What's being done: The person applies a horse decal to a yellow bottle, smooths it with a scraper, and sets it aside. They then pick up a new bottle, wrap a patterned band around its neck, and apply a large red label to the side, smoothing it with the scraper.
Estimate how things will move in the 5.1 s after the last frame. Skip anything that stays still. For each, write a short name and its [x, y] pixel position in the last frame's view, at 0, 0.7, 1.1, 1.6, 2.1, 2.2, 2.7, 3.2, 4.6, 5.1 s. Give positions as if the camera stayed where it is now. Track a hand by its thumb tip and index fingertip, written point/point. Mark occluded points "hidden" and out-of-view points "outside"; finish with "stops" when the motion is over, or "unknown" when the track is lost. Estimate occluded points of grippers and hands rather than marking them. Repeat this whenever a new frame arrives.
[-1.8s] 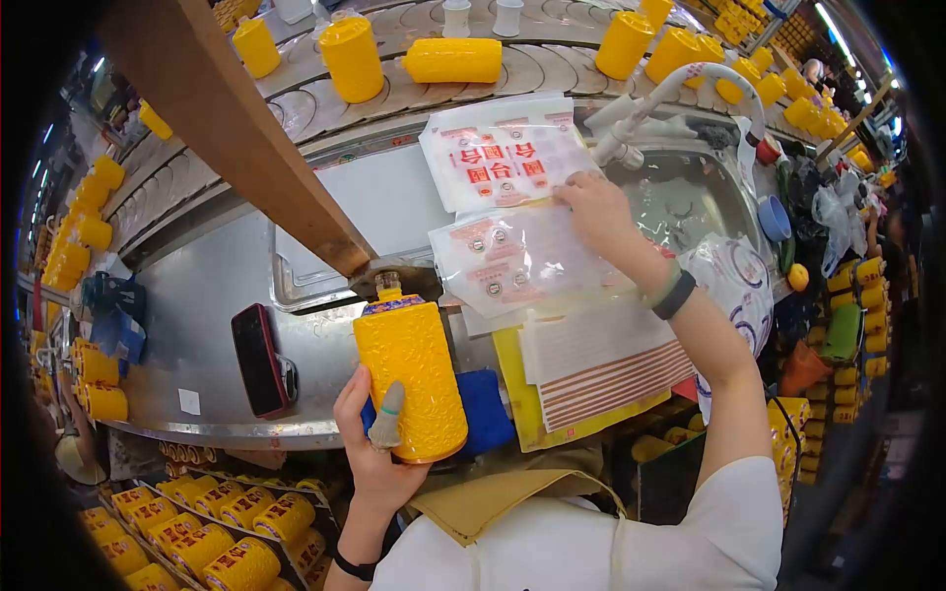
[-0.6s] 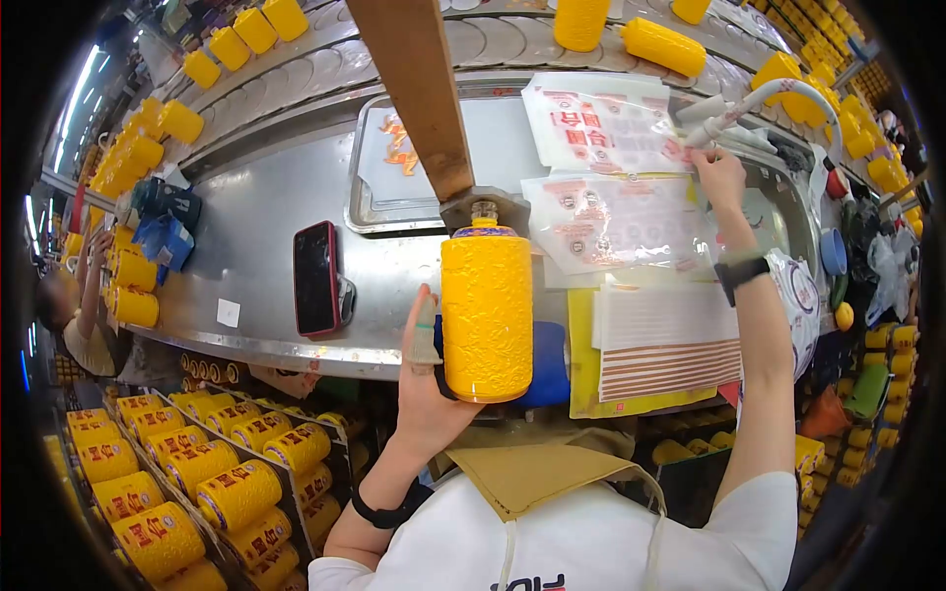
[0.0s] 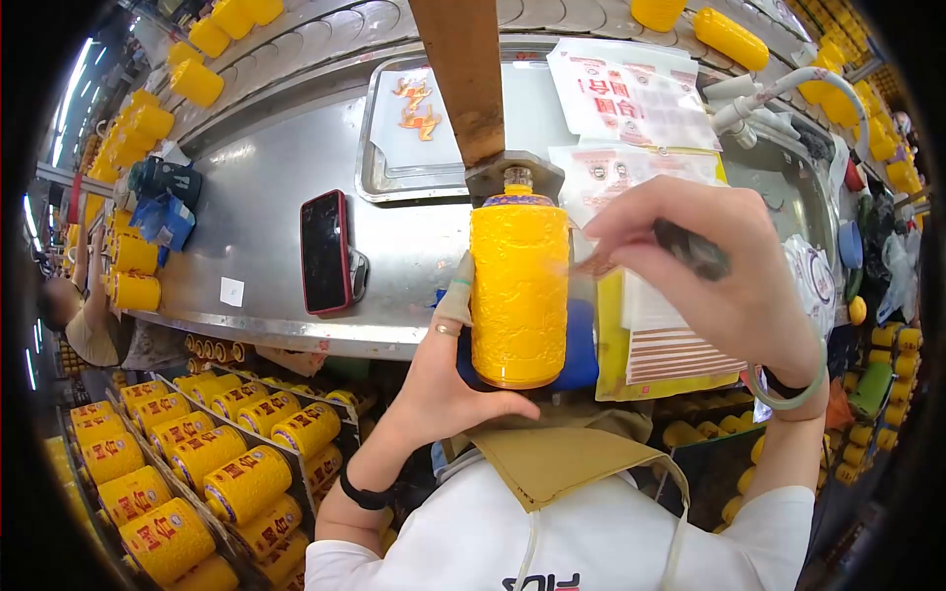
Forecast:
green and black scraper: [690, 248] [584, 211] [585, 213] [594, 253] [597, 264] [598, 264] [598, 262] [600, 264] [601, 243] [587, 219]
large red character label: [579, 267] [525, 278] stops
left hand: [536, 391]/[476, 258] [536, 311]/[497, 223] [540, 312]/[497, 225] [510, 283]/[485, 213] [512, 265]/[483, 203] [512, 260]/[483, 205] [505, 253]/[482, 206] [509, 256]/[487, 204] [520, 267]/[483, 205] [526, 273]/[484, 203]
right hand: [627, 246]/[607, 222] [526, 216]/[534, 195] [522, 221]/[535, 203] [582, 189]/[553, 192] [540, 258]/[557, 209] [539, 259]/[557, 208] [540, 258]/[557, 207] [540, 260]/[556, 209] [544, 239]/[552, 200] [565, 199]/[571, 174]

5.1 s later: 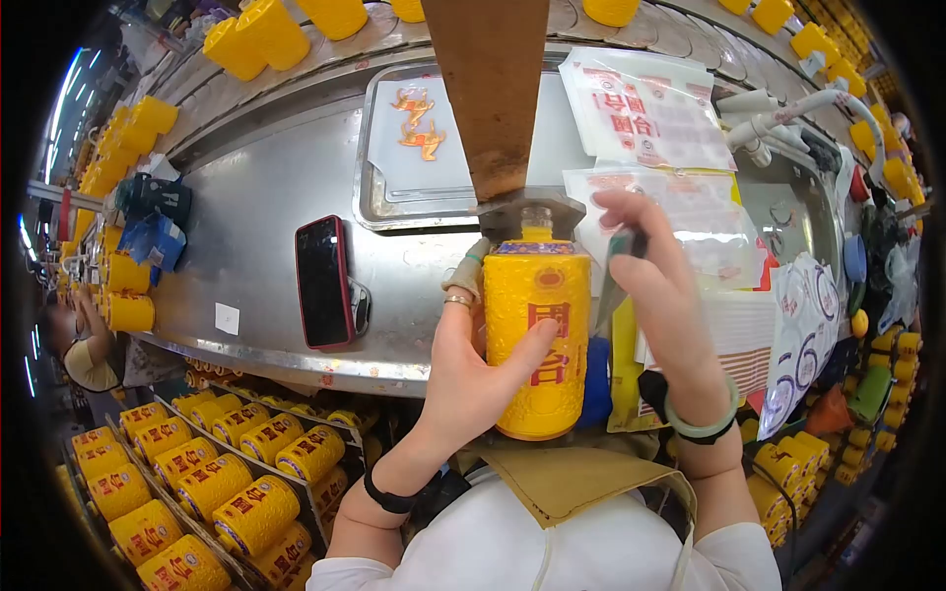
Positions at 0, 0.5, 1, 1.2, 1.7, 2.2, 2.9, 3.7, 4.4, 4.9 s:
green and black scraper: [616, 273] [545, 234] [615, 300] [614, 300] [615, 301] [614, 299] [589, 293] [611, 337] [610, 338] [630, 304]
left hand: [548, 329]/[500, 245] [552, 329]/[501, 246] [526, 309]/[494, 247] [527, 309]/[496, 247] [543, 313]/[505, 249] [537, 315]/[500, 247] [485, 291]/[496, 248] [534, 357]/[484, 266] [532, 363]/[485, 269] [483, 332]/[491, 273]
right hand: [594, 252]/[599, 218] [588, 241]/[547, 203] [562, 309]/[571, 248] [561, 314]/[571, 250] [562, 311]/[573, 251] [562, 308]/[571, 248] [613, 280]/[599, 233] [561, 357]/[579, 281] [559, 357]/[579, 281] [638, 305]/[652, 238]

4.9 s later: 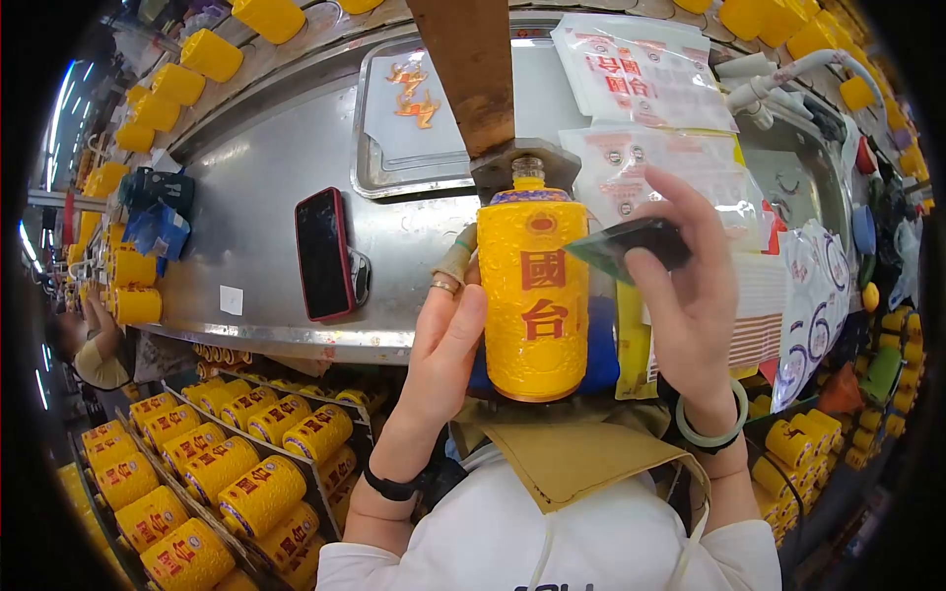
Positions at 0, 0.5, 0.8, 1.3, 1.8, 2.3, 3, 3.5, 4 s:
green and black scraper: [628, 248] [563, 355] [603, 297] [623, 244] [613, 241] [614, 242] [608, 240] [565, 170] [551, 253]
left hand: [475, 282]/[486, 228] [497, 292]/[487, 231] [528, 311]/[496, 233] [513, 262]/[485, 202] [521, 251]/[488, 190] [523, 254]/[488, 191] [532, 263]/[485, 191] [553, 286]/[499, 196] [458, 265]/[443, 207]
right hand: [637, 250]/[646, 179] [583, 407]/[560, 401] [608, 293]/[628, 244] [582, 253]/[597, 202] [561, 251]/[571, 200] [558, 251]/[568, 201] [577, 248]/[584, 191] [602, 184]/[569, 139] [571, 327]/[542, 325]

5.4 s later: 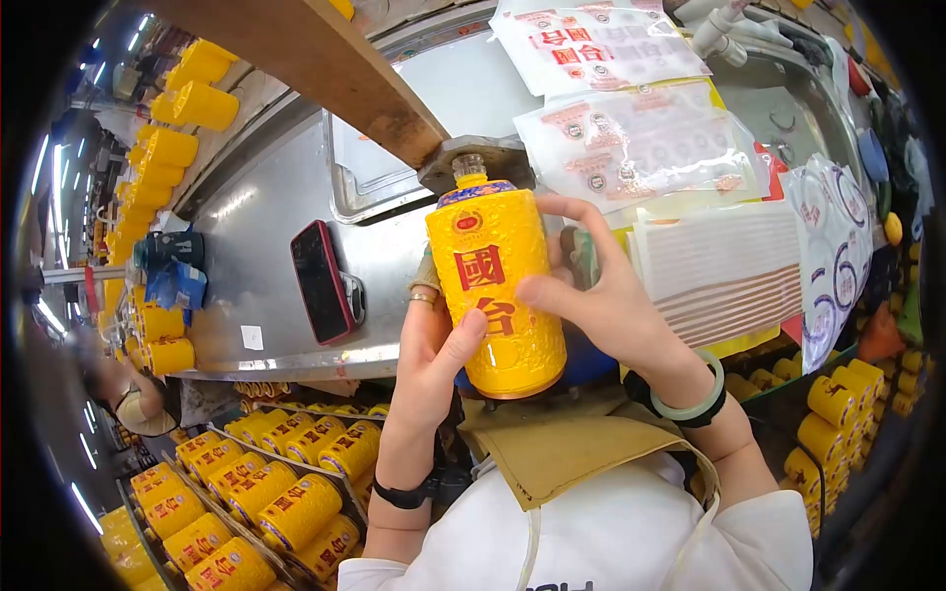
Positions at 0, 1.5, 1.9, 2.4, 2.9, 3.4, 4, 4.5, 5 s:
green and black scraper: [579, 257] [587, 256] [586, 256] [567, 271] [551, 265] [489, 354] [534, 263] [578, 168] [560, 264]
left hand: [480, 312]/[460, 248] [527, 318]/[454, 238] [536, 320]/[475, 254] [478, 298]/[445, 235] [402, 293]/[450, 242] [361, 305]/[435, 249] [363, 304]/[420, 250] [541, 326]/[492, 227] [553, 378]/[466, 274]
right hand: [520, 288]/[535, 214] [528, 299]/[530, 210] [528, 296]/[529, 212] [578, 266]/[564, 199] [588, 280]/[573, 271] [523, 395]/[484, 388] [504, 358]/[480, 339] [587, 159]/[584, 101] [574, 233]/[576, 195]

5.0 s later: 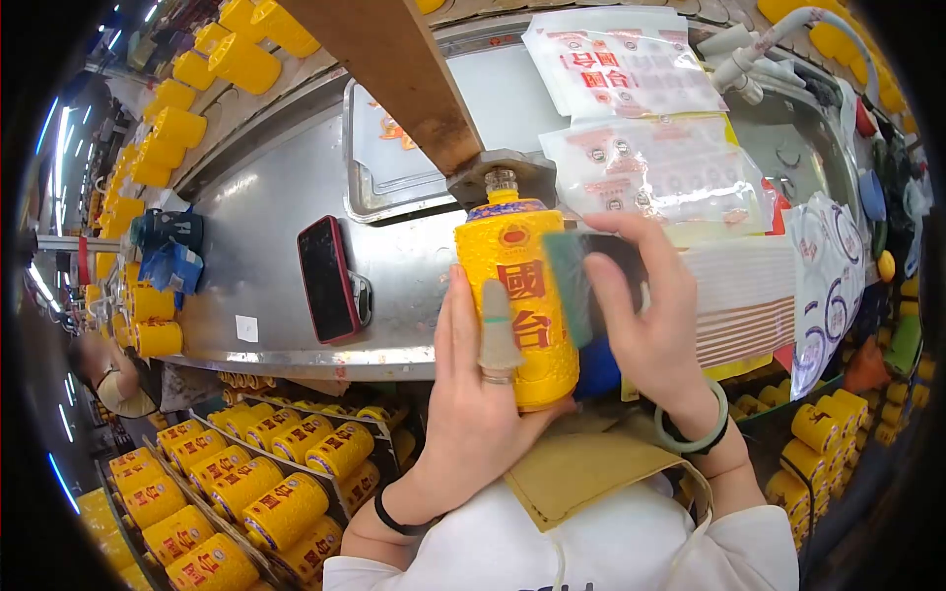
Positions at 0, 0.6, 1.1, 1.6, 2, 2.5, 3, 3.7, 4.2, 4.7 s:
green and black scraper: [588, 284] [599, 279] [595, 284] [580, 294] [569, 279] [528, 267] [527, 356] [700, 176] [694, 162] [666, 182]
large red character label: [525, 300] [504, 302] [504, 302] [504, 302] [504, 299] [512, 298] stops
left hand: [567, 391]/[499, 286] [549, 367]/[477, 264] [550, 337]/[497, 275] [567, 396]/[482, 266] [534, 393]/[478, 290] [542, 381]/[462, 293] [535, 381]/[449, 286] [539, 384]/[471, 293] stops
right hand: [603, 255]/[609, 220] [544, 302]/[567, 264] [540, 305]/[566, 265] [600, 282]/[575, 232] [601, 322]/[572, 315] [557, 333]/[525, 328] [557, 400]/[533, 410] [708, 178]/[681, 143] [705, 159]/[680, 120] [668, 188]/[640, 155]

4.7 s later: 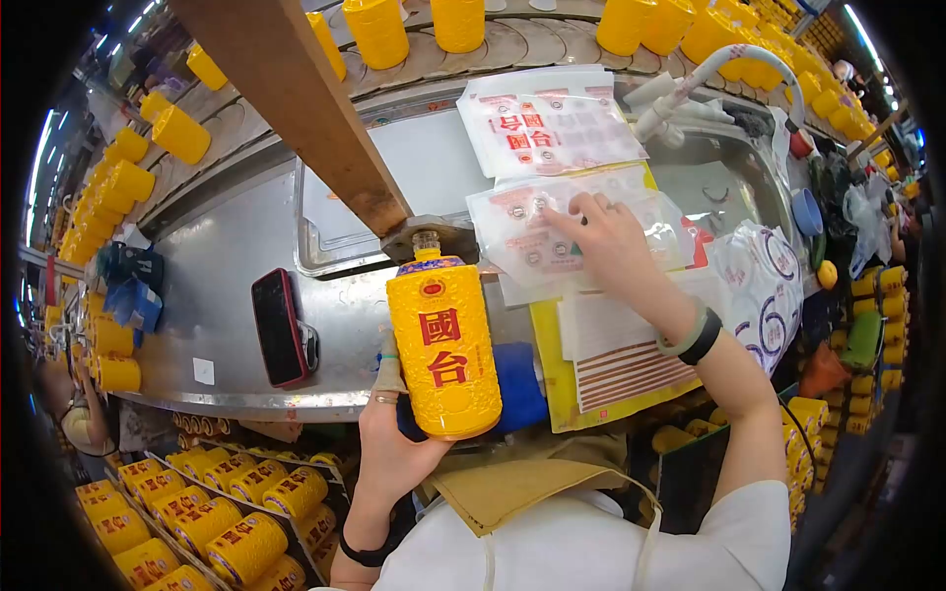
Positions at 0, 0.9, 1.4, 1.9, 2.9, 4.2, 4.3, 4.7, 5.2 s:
green and black scraper: [581, 232] [543, 330] [504, 417] [511, 440] [515, 378] stops
small round emblem decal: hidden hidden [440, 410] [442, 434] [453, 402] stops
left hand: [463, 415]/[404, 339] [463, 415]/[408, 344] [463, 444]/[388, 335] [390, 398]/[388, 333] [458, 430]/[398, 336] stops
right hand: [584, 237]/[556, 210] [654, 180]/[663, 184] [466, 421]/[470, 409] [463, 448]/[471, 439] [455, 393]/[484, 363] [462, 388]/[487, 362] [460, 388]/[487, 361] [470, 375]/[487, 364] [460, 389]/[487, 362]

